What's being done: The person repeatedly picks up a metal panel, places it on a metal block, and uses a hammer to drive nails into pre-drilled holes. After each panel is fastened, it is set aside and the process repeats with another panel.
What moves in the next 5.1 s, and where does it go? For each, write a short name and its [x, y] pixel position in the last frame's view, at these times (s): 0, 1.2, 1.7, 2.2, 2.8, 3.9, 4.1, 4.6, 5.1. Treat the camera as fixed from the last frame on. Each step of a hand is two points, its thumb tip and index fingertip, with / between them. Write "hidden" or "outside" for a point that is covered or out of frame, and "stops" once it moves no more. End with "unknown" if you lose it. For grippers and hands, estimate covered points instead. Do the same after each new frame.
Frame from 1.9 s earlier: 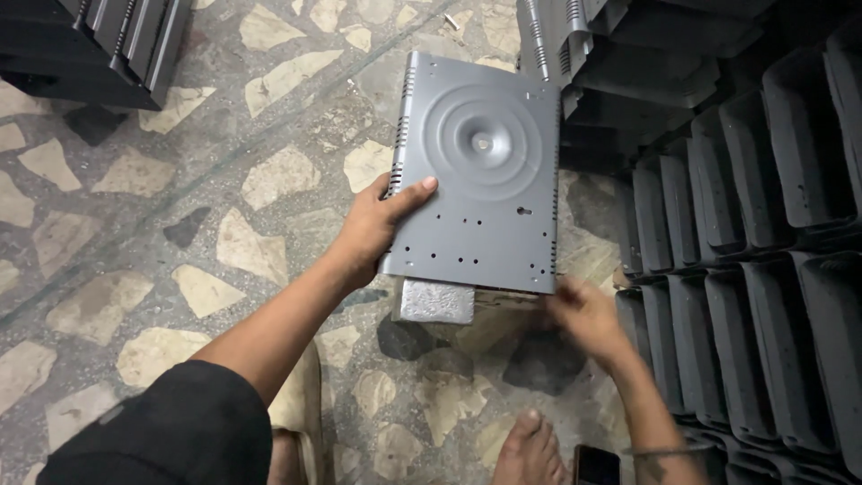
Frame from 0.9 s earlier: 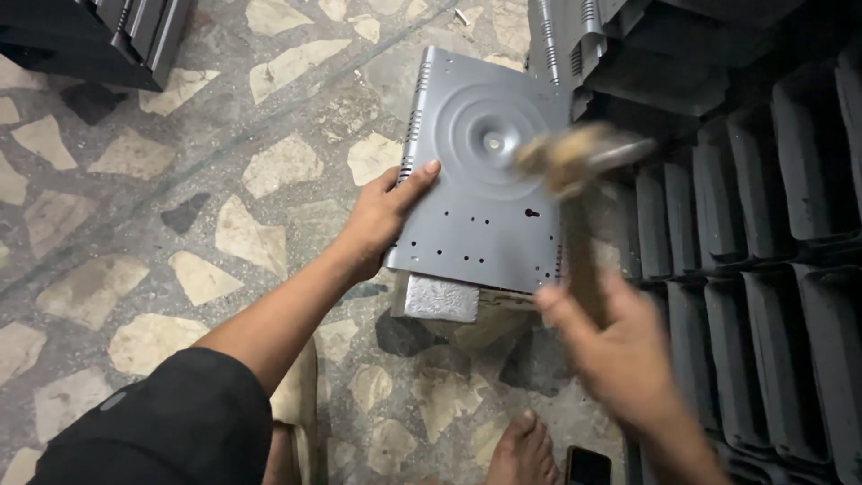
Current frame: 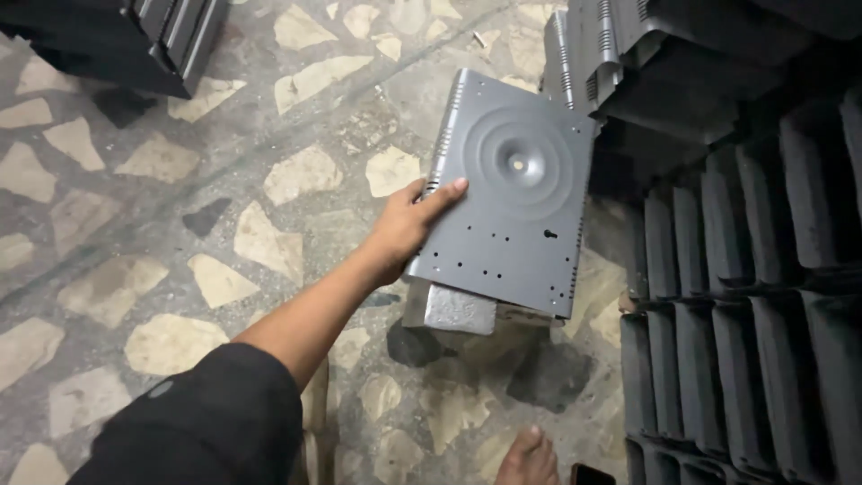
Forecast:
gray metal panel: [506, 195] [425, 120] [467, 132] [476, 135] [471, 150] [490, 153] [493, 152] [485, 152] [476, 150]
hammer: hidden [560, 263] [560, 263] [560, 263] [560, 263] [560, 263] [560, 263] [560, 263] [591, 252]
left hand: [461, 182]/[457, 194] [379, 125]/[387, 148] [423, 136]/[413, 152] [424, 131]/[424, 153] [395, 136]/[395, 153] [410, 134]/[406, 143] [410, 133]/[408, 142] [410, 138]/[408, 147] [408, 141]/[402, 149]
right hand: [538, 427]/[533, 440] [491, 273]/[499, 255] [530, 254]/[527, 238] [522, 247]/[531, 232] [520, 253]/[510, 229] [522, 256]/[509, 232] [523, 256]/[509, 233] [526, 251]/[520, 236] [576, 243]/[574, 247]

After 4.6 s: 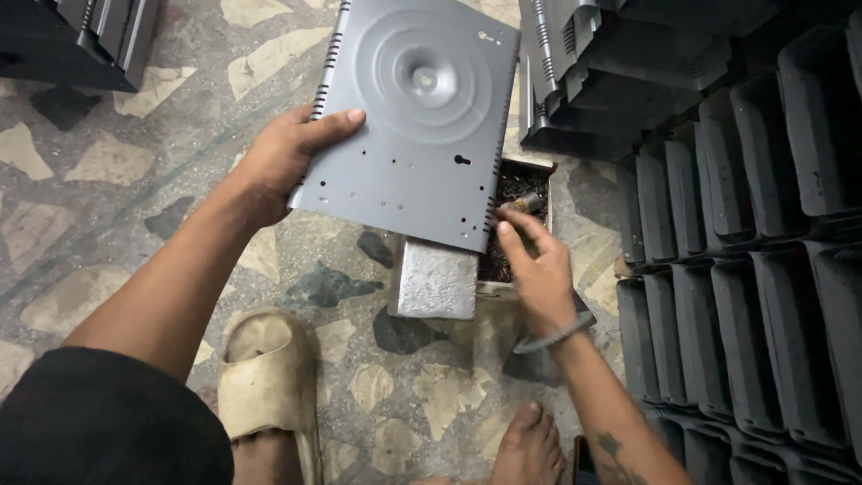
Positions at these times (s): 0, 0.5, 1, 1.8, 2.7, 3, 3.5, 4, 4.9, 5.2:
gray metal panel: [411, 119] [405, 119] [400, 123] [406, 82] [82, 249] stops
hammer: [536, 236] [566, 224] [616, 236] [546, 248] [531, 252] stops
left hand: [357, 114]/[362, 126] [356, 118]/[356, 128] [361, 121]/[357, 130] [341, 94]/[369, 103] [195, 255]/[160, 224] [374, 192]/[364, 166] [443, 226]/[450, 212] [435, 231]/[424, 218] [430, 242]/[426, 224] [418, 241]/[420, 226]
right hand: [504, 228]/[497, 212] [556, 214]/[556, 219] [497, 340]/[510, 344] [545, 299]/[561, 302] [474, 261]/[476, 248] [490, 227]/[487, 215] [478, 222]/[471, 208] [470, 230]/[469, 218] [458, 240]/[464, 200] [456, 242]/[463, 202]

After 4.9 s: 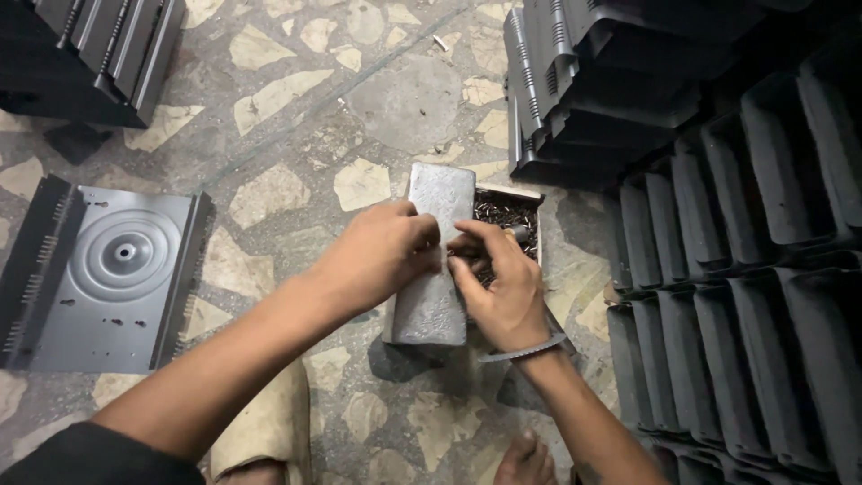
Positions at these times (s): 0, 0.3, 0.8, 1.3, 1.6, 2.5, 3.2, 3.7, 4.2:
gray metal panel: hidden hidden hidden outside outside [472, 59] [461, 209] stops
left hand: [432, 263]/[427, 247] [420, 263]/[422, 248] [419, 259]/[420, 239] [433, 220]/[421, 183] [434, 189]/[432, 158] [399, 122]/[369, 81] [416, 216]/[409, 217] stops
right hand: [457, 261]/[462, 224] [455, 263]/[462, 226] [496, 215]/[504, 200] outside outside [600, 155]/[610, 111] [508, 258]/[508, 250] stops

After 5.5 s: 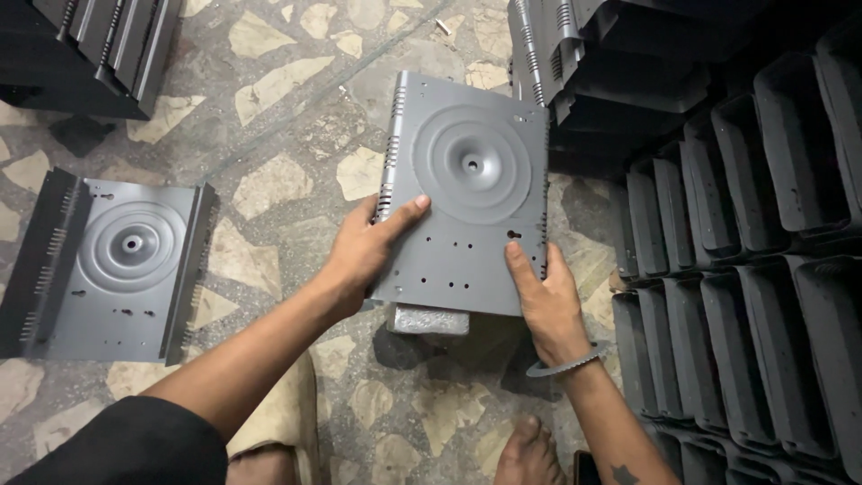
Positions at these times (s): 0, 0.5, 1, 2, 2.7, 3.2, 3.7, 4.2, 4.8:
gray metal panel: [465, 195] [463, 194] [460, 193] [464, 192] [468, 191] [469, 190] [471, 197] [403, 161] [411, 139]
hammer: hidden hidden [551, 267] [500, 285] [652, 134] [561, 219] [515, 262] [504, 253] [520, 249]
left hand: [421, 202]/[410, 204] [419, 202]/[414, 205] [415, 201]/[410, 206] [417, 197]/[416, 210] [422, 195]/[414, 204] [423, 193]/[416, 205] [407, 185]/[401, 207] [343, 155]/[354, 192] [351, 133]/[366, 165]
right hand: [511, 245]/[513, 237] [512, 242]/[516, 234] [547, 250]/[549, 241] [522, 319]/[526, 317] [575, 300]/[595, 297] [507, 401]/[518, 391] [537, 322]/[553, 331] [529, 268]/[546, 257] [496, 281]/[504, 261]

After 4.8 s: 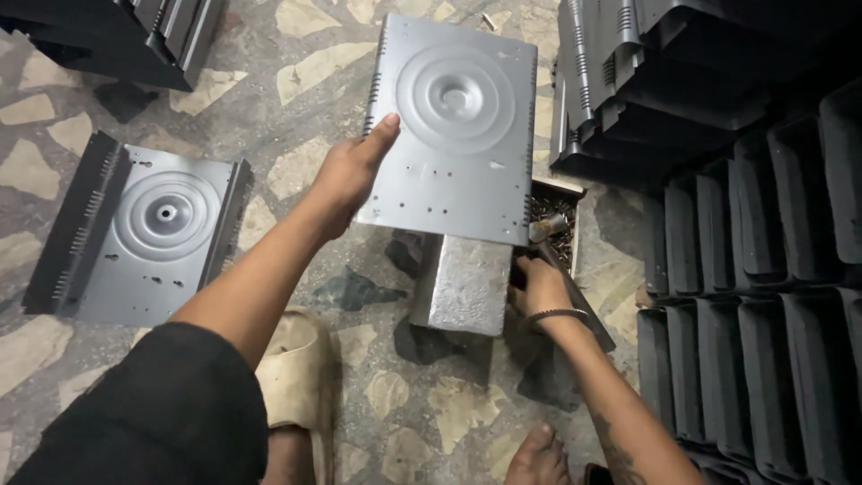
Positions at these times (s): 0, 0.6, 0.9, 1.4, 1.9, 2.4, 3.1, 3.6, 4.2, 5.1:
gray metal panel: [450, 131] [451, 112] [448, 113] [451, 116] [456, 128] [454, 130] [447, 124] [449, 128] [446, 130] hidden
hammer: [563, 272] [563, 272] [563, 272] [563, 272] [563, 272] [563, 272] [607, 230] [797, 165] [609, 276] [544, 255]
left hand: [392, 119]/[399, 154] [396, 101]/[406, 135] [394, 101]/[400, 135] [400, 110]/[412, 136] [407, 123]/[409, 127] [409, 126]/[407, 130] [402, 130]/[400, 136] [407, 132]/[404, 135] [405, 136]/[403, 142] unknown
right hand: [511, 283]/[521, 263] [543, 242]/[545, 241] [506, 245]/[508, 233] [555, 219]/[540, 205] [525, 250]/[527, 227] [525, 251]/[528, 228] [586, 231]/[588, 226] [550, 368]/[552, 377] [578, 328]/[585, 339] [547, 294]/[568, 261]

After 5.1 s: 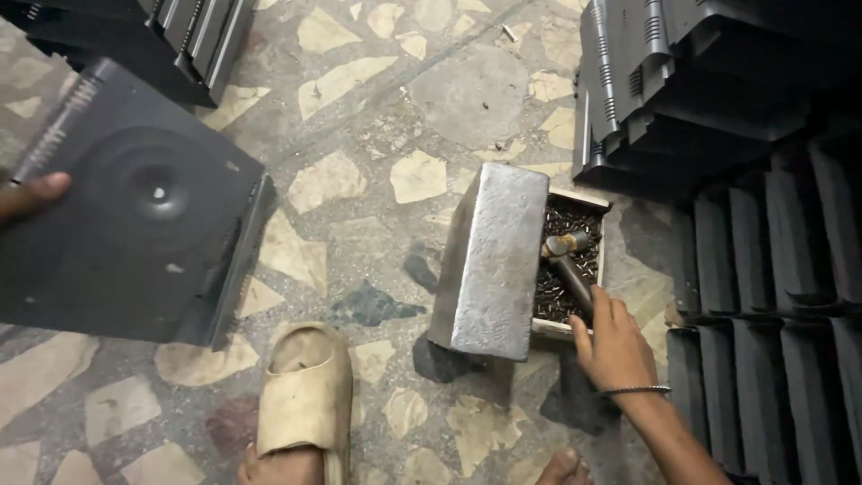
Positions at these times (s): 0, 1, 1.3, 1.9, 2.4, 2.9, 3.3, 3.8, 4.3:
gray metal panel: hidden [149, 224] [160, 241] [171, 244] stops
right hand: [575, 321]/[597, 287] [569, 320]/[591, 288] [569, 320]/[590, 287] [513, 298]/[516, 282] [514, 297]/[519, 282] [528, 281]/[533, 273] [566, 246]/[563, 237] [524, 239]/[516, 235] [522, 249]/[522, 239]

